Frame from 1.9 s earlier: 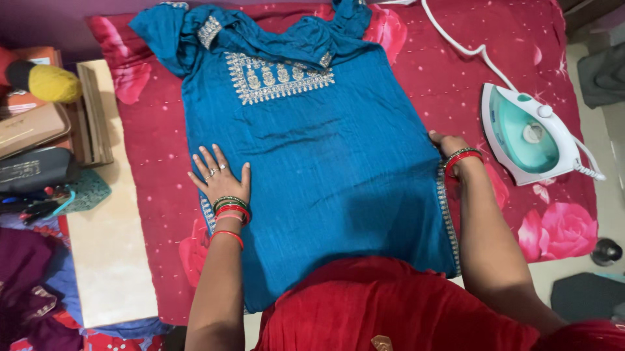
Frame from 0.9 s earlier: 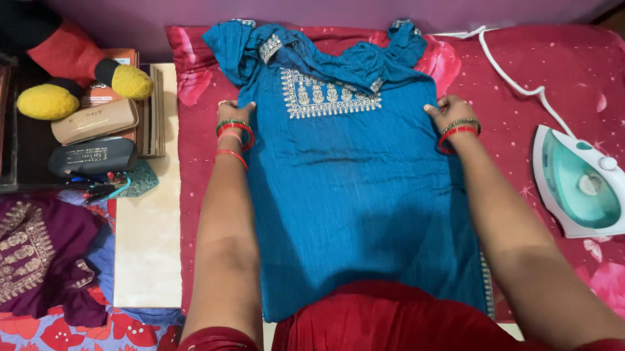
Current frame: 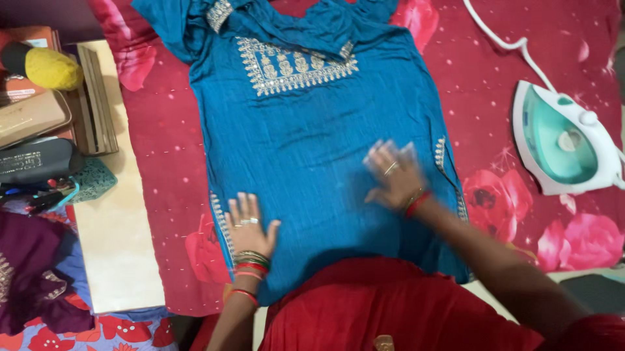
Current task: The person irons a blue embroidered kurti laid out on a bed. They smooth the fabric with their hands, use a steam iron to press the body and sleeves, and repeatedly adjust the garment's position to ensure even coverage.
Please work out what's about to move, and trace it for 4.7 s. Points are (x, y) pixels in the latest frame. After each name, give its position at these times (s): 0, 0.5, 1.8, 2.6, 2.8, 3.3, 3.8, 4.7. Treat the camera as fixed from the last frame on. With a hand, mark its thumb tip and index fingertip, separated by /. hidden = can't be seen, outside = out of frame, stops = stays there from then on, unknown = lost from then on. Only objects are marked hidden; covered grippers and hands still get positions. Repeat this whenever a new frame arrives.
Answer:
blue embroidered kurti: (320, 151) (320, 151) (316, 147) (313, 151) (310, 148) (310, 159) (309, 144) (309, 144)
white and teal steam iron: (566, 141) (566, 141) (480, 172) (219, 200) (251, 223) (198, 176) (277, 212) (227, 136)
left hand: (279, 218)/(249, 191) (273, 219)/(250, 195) (228, 290)/(214, 295) (224, 284)/(214, 288) (230, 283)/(212, 286) (237, 292)/(210, 295) (247, 255)/(208, 241) (218, 213)/(183, 197)
right hand: (369, 198)/(371, 159) (364, 218)/(373, 178) (487, 200)/(494, 175) (190, 220)/(208, 192) (233, 255)/(246, 222) (169, 192)/(188, 163) (257, 237)/(277, 211) (193, 149)/(217, 122)

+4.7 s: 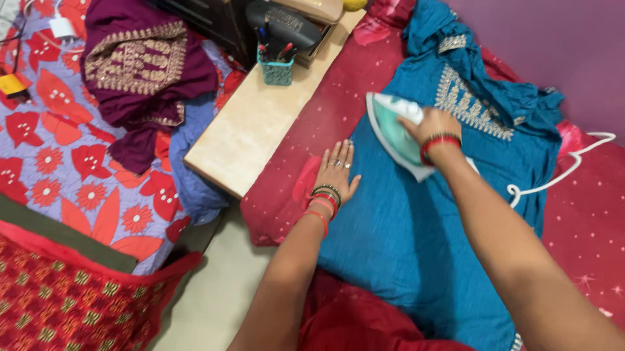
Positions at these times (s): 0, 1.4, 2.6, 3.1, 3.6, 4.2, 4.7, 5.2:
white and teal steam iron: (405, 134) (390, 145) (398, 280) (474, 226) (481, 235) (500, 308) (551, 274) (537, 288)
left hand: (358, 175)/(349, 144) (338, 191)/(337, 167) (372, 181)/(370, 163) (385, 200)/(383, 173) (380, 200)/(379, 175) (419, 245)/(420, 212) stops
right hand: (397, 121)/(422, 119) (385, 122)/(392, 134) (398, 287)/(413, 275) (473, 225)/(484, 221) (482, 232)/(503, 232) (506, 310)/(526, 318) (551, 268)/(573, 283) (538, 281)/(563, 297)

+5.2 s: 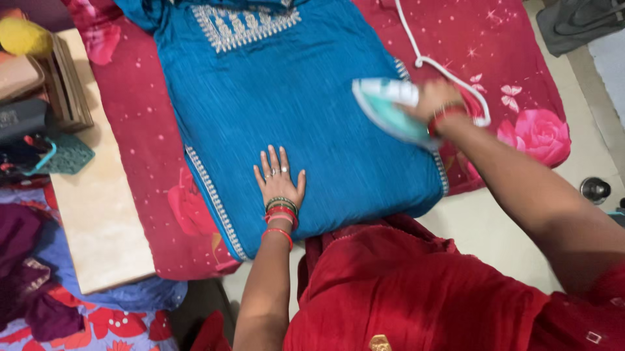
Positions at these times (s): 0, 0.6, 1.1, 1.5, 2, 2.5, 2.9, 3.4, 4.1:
white and teal steam iron: (400, 111) (405, 179) (362, 66) (353, 169) (327, 82) (378, 115) (405, 35) (420, 147) (397, 131)
left hand: (301, 170)/(279, 147) (297, 173)/(275, 152) (291, 178)/(268, 156) (274, 179)/(248, 159) (273, 178)/(248, 159) (322, 150)/(302, 125) (324, 144)/(305, 117) (326, 144)/(306, 118) (319, 151)/(299, 128)
right hand: (395, 107)/(421, 99) (411, 191)/(420, 170) (343, 57)/(358, 47) (362, 176)/(370, 152) (318, 83)/(338, 68) (377, 115)/(396, 102) (394, 26)/(416, 20) (433, 153)/(438, 140) (406, 138)/(418, 122)

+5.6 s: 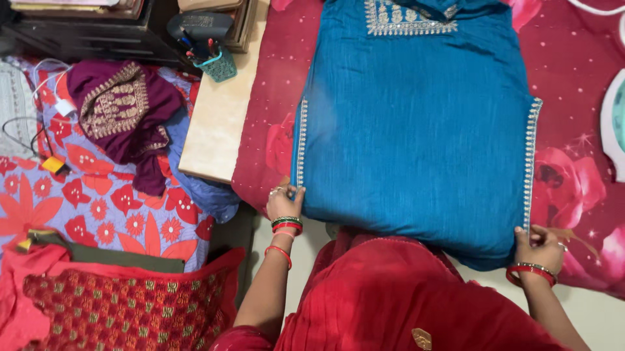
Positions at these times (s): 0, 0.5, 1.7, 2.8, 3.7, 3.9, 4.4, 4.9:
blue embroidered kurti: (415, 102) (421, 105) (415, 102) (411, 98) (403, 98) (398, 101) (398, 178) (402, 159)
left hand: (303, 190)/(293, 194) (299, 189)/(294, 192) (301, 194)/(302, 194) (315, 117)/(300, 111) (310, 134)/(303, 132) (293, 139)/(294, 146) (306, 263)/(308, 255) (302, 215)/(297, 212)
right hand: (517, 230)/(531, 233) (528, 262)/(536, 269) (534, 237)/(544, 239) (539, 99)/(543, 99) (509, 152)/(512, 152) (518, 163)/(515, 164) (498, 302)/(499, 299) (512, 276)/(514, 276)

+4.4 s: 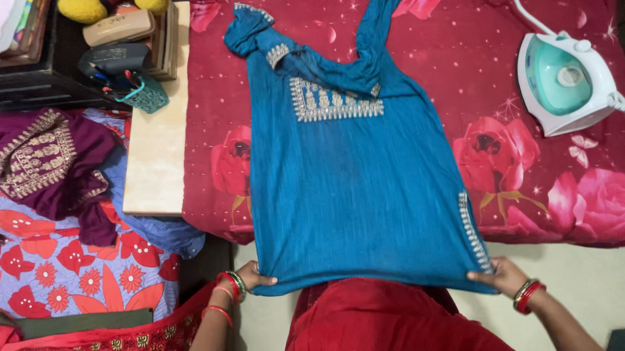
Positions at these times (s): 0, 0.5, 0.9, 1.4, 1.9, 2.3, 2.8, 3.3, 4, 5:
blue embroidered kurti: (353, 175) (349, 153) (346, 151) (354, 155) (365, 148) (372, 150) (367, 143) (365, 145) (379, 141) (390, 142)
left hand: (279, 281)/(281, 273) (268, 234)/(262, 232) (263, 220)/(256, 222) (259, 99)/(270, 71) (293, 20)/(293, 16) (306, 23)/(299, 2) outside outside (392, 11)/outside outside
right hand: (467, 273)/(469, 270) (474, 246)/(477, 245) (474, 195)/(482, 194) (420, 95)/(419, 90) (430, 22)/(426, 17) (470, 7)/(472, 1) (399, 4)/outside (384, 5)/outside outside (451, 6)/outside

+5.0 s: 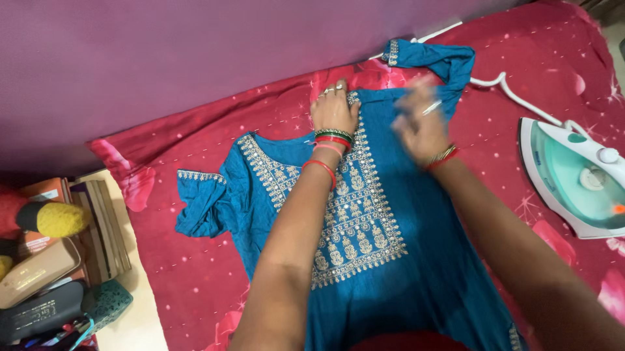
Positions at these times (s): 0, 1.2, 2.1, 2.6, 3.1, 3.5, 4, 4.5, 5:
blue embroidered kurti: (376, 249) (351, 243) (351, 243) (345, 258) (341, 279) (349, 278) (351, 342) stops
left hand: (357, 102)/(346, 85) (382, 282)/(370, 244) outside outside outside outside outside outside outside
right hand: (398, 128)/(400, 111) (410, 255)/(433, 217) outside/(461, 350) outside outside outside/(440, 349) outside outside outside

